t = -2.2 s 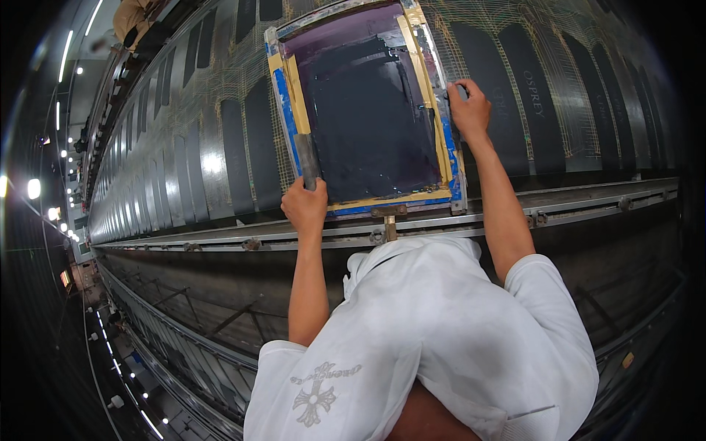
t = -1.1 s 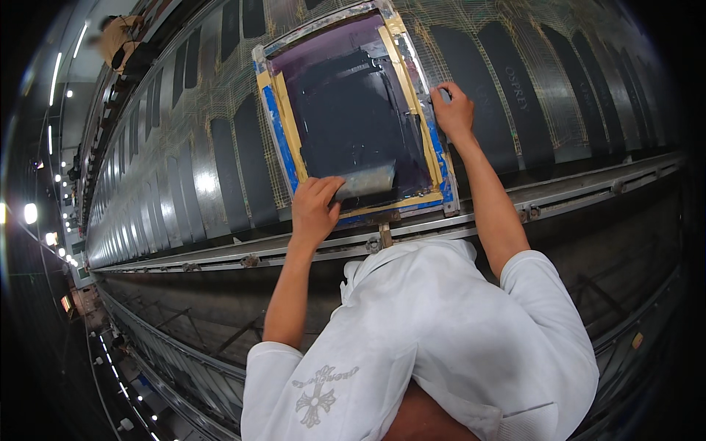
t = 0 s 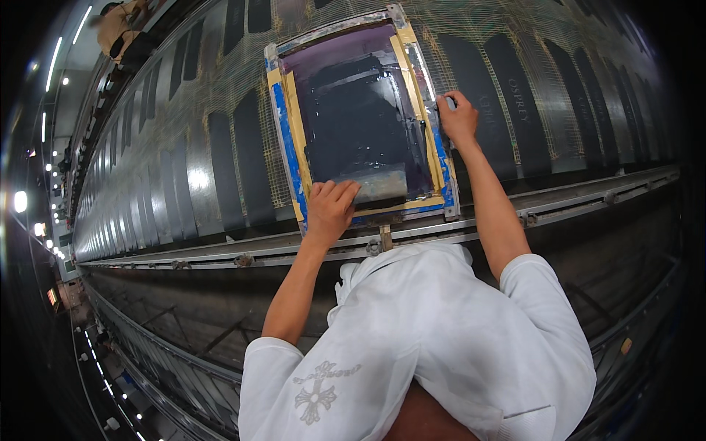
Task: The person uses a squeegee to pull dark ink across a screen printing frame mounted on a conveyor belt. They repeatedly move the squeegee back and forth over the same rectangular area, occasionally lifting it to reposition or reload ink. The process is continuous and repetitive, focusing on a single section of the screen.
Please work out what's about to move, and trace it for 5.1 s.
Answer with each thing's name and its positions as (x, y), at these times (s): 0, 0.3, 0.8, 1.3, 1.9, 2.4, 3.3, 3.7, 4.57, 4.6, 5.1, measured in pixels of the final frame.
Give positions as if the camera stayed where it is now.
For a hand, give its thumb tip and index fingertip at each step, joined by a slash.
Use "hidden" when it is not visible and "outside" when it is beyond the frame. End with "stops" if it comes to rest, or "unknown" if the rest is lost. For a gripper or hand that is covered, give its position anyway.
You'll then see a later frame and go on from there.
gray squeegee: (371, 186) (373, 207) (367, 206) (378, 209) (371, 199) (373, 199) (372, 189) (377, 189) (358, 112) (357, 105) (352, 66)
left hand: (348, 207)/(358, 185) (348, 216)/(361, 198) (342, 225)/(352, 203) (352, 226)/(365, 206) (348, 216)/(355, 197) (352, 220)/(362, 198) (350, 205)/(361, 185) (357, 204)/(364, 185) (332, 132)/(340, 112) (330, 124)/(339, 104) (329, 78)/(332, 69)
right hand: (437, 96)/(444, 96) (438, 96)/(445, 96) (438, 97)/(443, 97) (439, 97)/(445, 96) (438, 98)/(445, 97) (438, 99)/(444, 97) (441, 97)/(446, 96) (440, 98)/(445, 96) (387, 107)/(386, 91) (379, 107)/(377, 91) (375, 67)/(374, 60)

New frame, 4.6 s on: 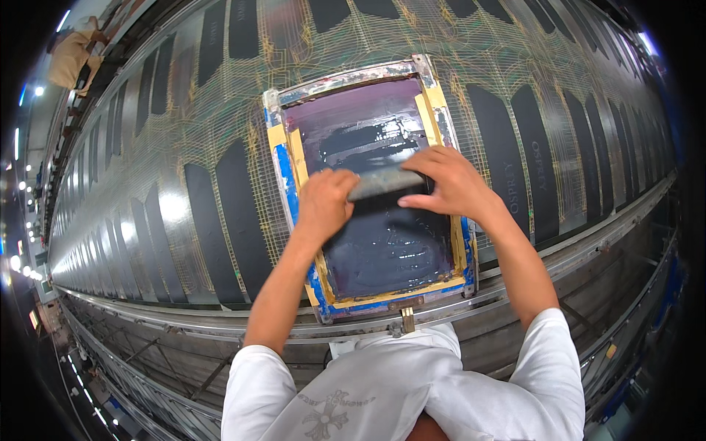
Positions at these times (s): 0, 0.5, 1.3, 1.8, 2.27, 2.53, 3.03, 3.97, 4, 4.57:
gray squeegee: (382, 182) (368, 121) (401, 293) (393, 267) (376, 280) (393, 276) (394, 277) (397, 264) (398, 268) (398, 271)
left hand: (345, 199)/(357, 177) (339, 134)/(343, 122) (374, 304)/(383, 291) (363, 283)/(373, 266) (347, 293)/(358, 278) (363, 294)/(372, 279) (365, 292)/(375, 277) (366, 280)/(377, 264) (366, 281)/(378, 265) (367, 286)/(378, 271)
right hand: (410, 191)/(408, 169) (397, 125)/(396, 116) (432, 292)/(423, 283) (424, 270)/(418, 262) (407, 280)/(403, 275) (425, 279)/(419, 273) (425, 280)/(419, 274) (429, 267)/(420, 258) (430, 269)/(421, 260) (428, 273)/(420, 265)

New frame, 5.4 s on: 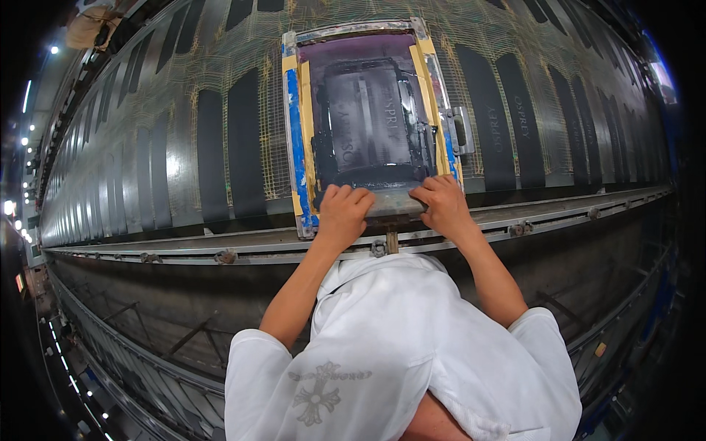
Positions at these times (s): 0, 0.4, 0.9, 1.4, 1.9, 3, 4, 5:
gray squeegee: (390, 204) (377, 188) (382, 186) (369, 215) (392, 197) (378, 92) (380, 163) (368, 70)
left hand: (358, 218)/(372, 198) (345, 206)/(358, 184) (345, 195)/(360, 177) (336, 230)/(348, 208) (357, 214)/(372, 193) (345, 110)/(357, 91) (350, 173)/(362, 159) (346, 78)/(350, 70)
right hand: (422, 207)/(415, 194) (407, 193)/(400, 183) (406, 194)/(400, 176) (455, 103)/(463, 103) (457, 103)/(461, 104) (430, 83)/(434, 70) (407, 165)/(399, 153) (392, 75)/(388, 67)

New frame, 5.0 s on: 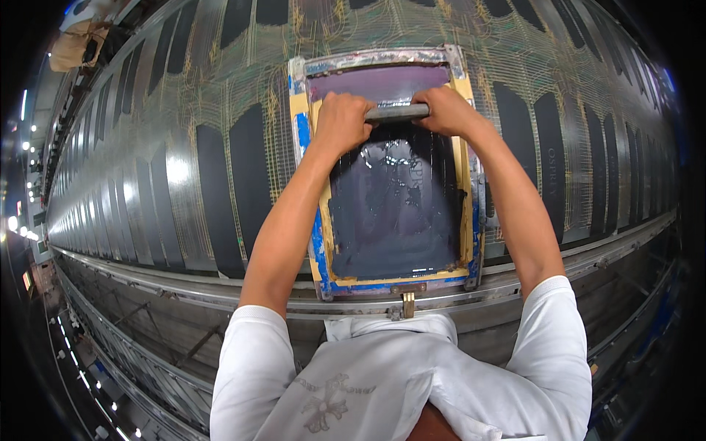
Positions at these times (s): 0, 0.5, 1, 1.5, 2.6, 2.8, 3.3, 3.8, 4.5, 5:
gray squeegee: (393, 112) (402, 258) (403, 251) (267, 255) (259, 274) (251, 218) (233, 150) (257, 217) (242, 134) (258, 246)
taped screen printing frame: (389, 173) (389, 173) (389, 162) (268, 167) (264, 180) (267, 174) (257, 182) stops
left hand: (367, 122)/(372, 112) (372, 269)/(383, 255) (373, 264)/(384, 248) (247, 264)/(250, 252) (238, 287)/(241, 270) (229, 231)/(232, 213) (218, 162)/(220, 149) (235, 224)/(240, 214) (225, 147)/(226, 139) (238, 252)/(240, 243)
right hand: (420, 120)/(416, 108) (425, 268)/(420, 246) (485, 152)/(487, 152) (347, 158)/(352, 154) (333, 171)/(342, 169) (333, 171)/(344, 170) (246, 158)/(251, 136) (282, 221)/(275, 208) (262, 138)/(266, 128) (283, 248)/(273, 240)

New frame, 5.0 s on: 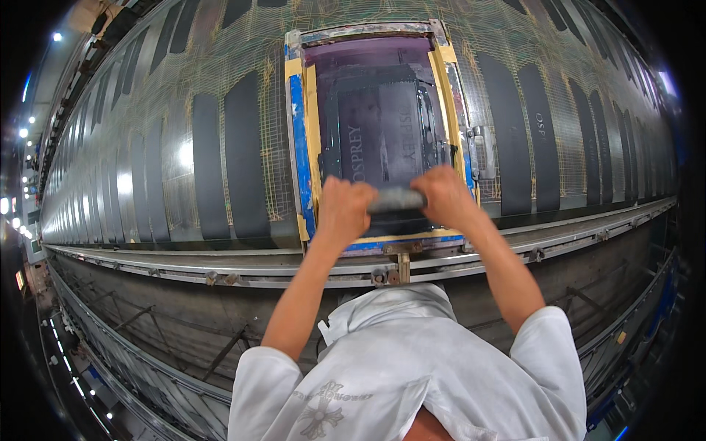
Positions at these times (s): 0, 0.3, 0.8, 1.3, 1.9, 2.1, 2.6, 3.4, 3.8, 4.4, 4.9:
gray squeegee: (395, 200) (400, 216) (355, 219) (242, 249) (231, 134) (226, 119) (242, 227) (235, 112) (240, 230) (223, 233) (153, 244)
taped screen printing frame: (378, 136) (378, 136) (342, 133) (248, 150) (236, 159) (236, 159) (236, 159) (236, 159) (236, 159) (251, 152) (157, 172)
left hand: (363, 209)/(373, 196) (362, 231)/(375, 212) (318, 231)/(327, 212) (222, 259)/(224, 246) (209, 148)/(214, 137) (211, 129)/(212, 122) (221, 234)/(224, 221) (218, 124)/(219, 121) (221, 233)/(223, 223) (207, 241)/(207, 229) (144, 253)/(141, 245)
right hand: (425, 201)/(417, 191) (472, 128)/(484, 124) (446, 109)/(448, 118) (315, 125)/(325, 131) (250, 126)/(266, 117) (237, 126)/(244, 112) (267, 229)/(256, 215) (251, 116)/(253, 110) (258, 241)/(254, 219) (309, 118)/(320, 123) (179, 160)/(188, 162)

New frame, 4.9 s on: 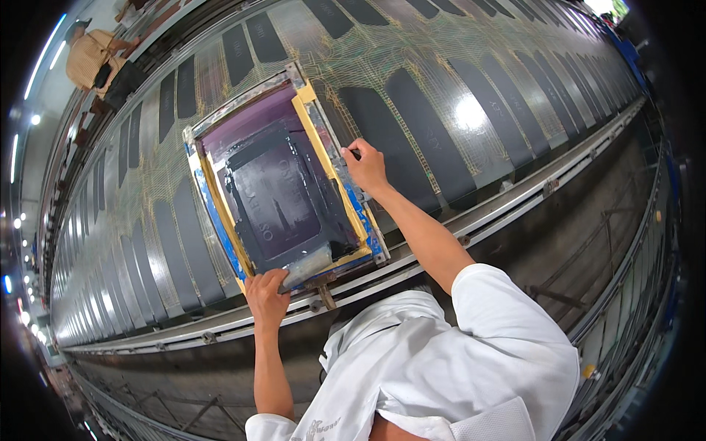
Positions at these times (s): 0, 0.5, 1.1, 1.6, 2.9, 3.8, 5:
gray squeegee: (303, 268) (302, 253) (265, 155) (308, 259) (309, 250) (205, 300) (175, 199)
taped screen printing frame: (281, 185) (287, 191) (281, 194) (281, 194) (281, 194) (189, 239) (183, 239)
left hand: (285, 288)/(285, 274) (278, 272)/(281, 255) (254, 164)/(251, 158) (288, 273)/(290, 262) (286, 271)/(290, 254) (194, 312)/(192, 303) (169, 213)/(168, 207)
right hand: (342, 150)/(350, 154) (347, 158)/(353, 158) (282, 156)/(281, 145) (329, 257)/(322, 248) (325, 175)/(337, 159) (227, 203)/(236, 204) (188, 198)/(186, 192)

